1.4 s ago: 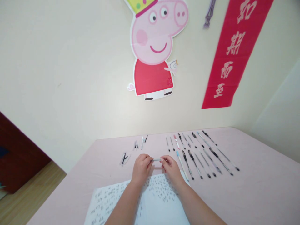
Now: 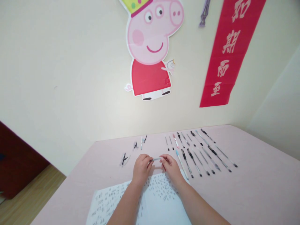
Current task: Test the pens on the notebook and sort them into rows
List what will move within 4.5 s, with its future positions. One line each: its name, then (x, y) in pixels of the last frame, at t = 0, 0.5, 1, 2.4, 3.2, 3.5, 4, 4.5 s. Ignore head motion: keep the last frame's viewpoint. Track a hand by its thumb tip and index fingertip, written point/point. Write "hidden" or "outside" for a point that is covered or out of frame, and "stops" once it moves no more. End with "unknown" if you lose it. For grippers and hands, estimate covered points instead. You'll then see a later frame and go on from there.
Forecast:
clear gel pen: (156, 159) (156, 160) (158, 159) (158, 159) (158, 159) (158, 159) (163, 160) (162, 162)
left hand: (152, 161)/(153, 161) (153, 161)/(154, 161) (153, 162)/(155, 162) (154, 163)/(154, 163) (154, 162)/(154, 164) (153, 162)/(153, 162) (160, 164)/(162, 166) (165, 173)/(159, 170)
right hand: (160, 158)/(160, 158) (161, 157)/(160, 156) (166, 154)/(164, 156) (165, 155)/(163, 152) (167, 154)/(165, 153) (167, 154)/(165, 153) (168, 153)/(165, 153) (166, 154)/(164, 154)

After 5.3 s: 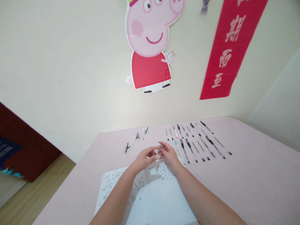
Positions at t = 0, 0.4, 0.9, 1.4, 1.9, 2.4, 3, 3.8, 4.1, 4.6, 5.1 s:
clear gel pen: (159, 149) (165, 148) (161, 151) (157, 160) (157, 166) stops
left hand: (158, 157)/(159, 151) (139, 163)/(142, 159) (138, 168)/(144, 168) (141, 173)/(149, 175) stops
right hand: (160, 149)/(158, 142) (159, 146)/(160, 146) (153, 152)/(152, 154) (152, 173)/(152, 172) (154, 176)/(150, 175) stops

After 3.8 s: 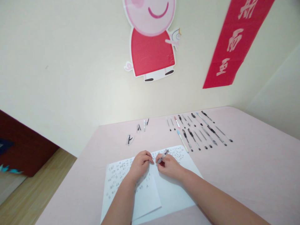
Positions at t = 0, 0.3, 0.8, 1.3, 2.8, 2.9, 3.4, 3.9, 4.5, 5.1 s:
clear gel pen: (163, 157) (163, 157) (163, 157) (163, 157) (167, 152) (167, 152) (170, 156) (165, 159) (159, 152) (155, 150)
left hand: (147, 162)/(154, 165) (147, 162)/(154, 165) (147, 162)/(154, 165) (147, 163)/(154, 165) (147, 163)/(154, 165) (147, 163)/(154, 165) (152, 163)/(159, 161) (170, 174)/(168, 161) (163, 166)/(163, 157) (158, 163)/(160, 155)
right hand: (161, 165)/(156, 165) (161, 165)/(156, 166) (161, 165)/(157, 165) (161, 164)/(157, 164) (162, 159)/(160, 159) (161, 159)/(160, 158) (162, 156)/(156, 153) (163, 158)/(155, 145) (164, 152)/(159, 146) (159, 159)/(160, 162)

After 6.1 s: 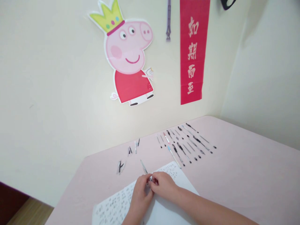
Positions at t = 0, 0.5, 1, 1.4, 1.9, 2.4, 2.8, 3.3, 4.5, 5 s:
clear gel pen: (146, 171) (151, 162) (156, 148) (154, 143) stops
left hand: (151, 187)/(152, 177) (152, 186)/(144, 167) (152, 184)/(153, 178) (151, 184)/(153, 181) (151, 184)/(153, 182) (151, 184)/(154, 182) (152, 182)/(154, 185) (152, 184)/(155, 185) (142, 158)/(144, 154) (142, 147)/(141, 144)
right hand: (152, 182)/(153, 186) (155, 169)/(156, 172) (157, 154)/(159, 154) (156, 150)/(156, 151) (156, 147)/(156, 147) (156, 146)/(156, 146) (151, 166)/(153, 166) (156, 169)/(156, 169) (156, 172)/(155, 175) (157, 172)/(154, 173)

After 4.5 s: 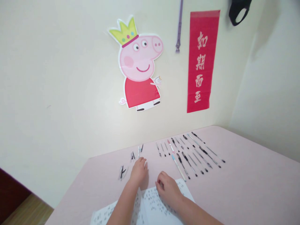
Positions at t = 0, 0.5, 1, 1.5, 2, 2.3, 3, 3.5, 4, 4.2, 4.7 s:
black ink refill: (142, 148) (142, 148) (146, 150) (150, 153) (150, 154) (150, 153) (161, 160) (166, 167) stops
white pen barrel: (139, 152) (140, 151) (142, 149) (143, 150) (145, 152) (147, 153) (147, 153) (147, 153) (146, 154) (146, 155) (151, 158)
left hand: (145, 165)/(147, 161) (145, 153)/(144, 150) (146, 157)/(147, 157) (146, 158)/(148, 159) (147, 159)/(147, 159) (147, 159)/(149, 160) (161, 166)/(160, 170) (158, 170)/(158, 174) (142, 163)/(142, 162) (140, 164)/(141, 163) (143, 170)/(145, 168)
right hand: (159, 183)/(158, 185) (160, 183)/(157, 183) (160, 182)/(157, 183) (160, 182)/(157, 182) (160, 183)/(157, 182) (160, 182)/(157, 181) (161, 170)/(160, 170) (164, 165)/(164, 171) stops

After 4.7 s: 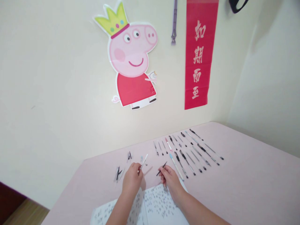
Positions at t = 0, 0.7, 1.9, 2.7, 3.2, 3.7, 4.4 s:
black ink refill: (161, 169) (164, 167) (164, 167) (159, 171) (155, 174) hidden hidden
white pen barrel: (143, 163) (136, 175) (138, 177) (141, 177) (142, 180) (138, 177) (133, 174)
left hand: (139, 171)/(141, 169) (136, 178)/(138, 177) (136, 180)/(139, 179) (139, 180)/(141, 179) (142, 180)/(144, 179) (139, 178)/(140, 177) (137, 175)/(138, 175)
right hand: (160, 167)/(159, 172) (160, 168)/(161, 169) (161, 167)/(161, 168) (157, 171)/(155, 171) (153, 178)/(150, 176) (154, 180)/(149, 175) (147, 170)/(144, 168)

